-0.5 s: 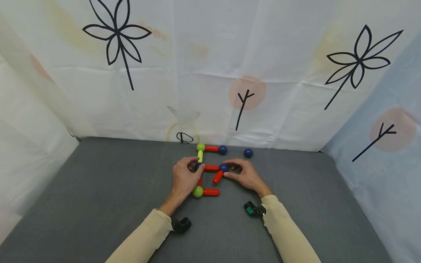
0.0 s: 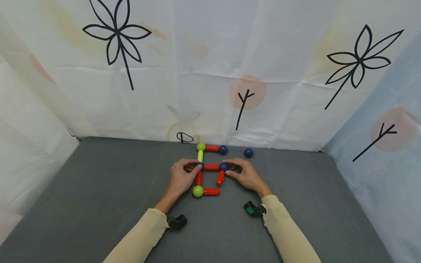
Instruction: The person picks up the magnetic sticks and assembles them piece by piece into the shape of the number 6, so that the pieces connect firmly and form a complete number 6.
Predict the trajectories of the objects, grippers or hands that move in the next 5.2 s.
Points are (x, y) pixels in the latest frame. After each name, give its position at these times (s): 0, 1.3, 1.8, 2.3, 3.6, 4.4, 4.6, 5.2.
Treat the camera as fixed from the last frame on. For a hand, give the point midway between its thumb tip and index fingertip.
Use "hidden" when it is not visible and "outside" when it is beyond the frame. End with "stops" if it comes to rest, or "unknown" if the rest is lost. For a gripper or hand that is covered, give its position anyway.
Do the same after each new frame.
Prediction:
blue magnetic ball: (249, 153) (249, 153) (249, 153) (249, 153) (248, 154) (240, 157) (234, 165) (227, 188)
right hand: (223, 169) (223, 166) (223, 166) (226, 163) (247, 153) (239, 158) (234, 165) (227, 190)

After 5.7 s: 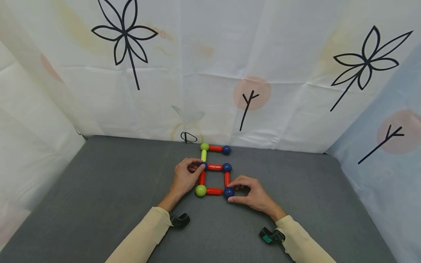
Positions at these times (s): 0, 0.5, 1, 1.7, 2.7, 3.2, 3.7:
left hand: (202, 164) (203, 165) (216, 193) stops
right hand: (228, 195) (227, 194) (227, 194) (227, 193) (227, 180) (223, 180) (222, 179)

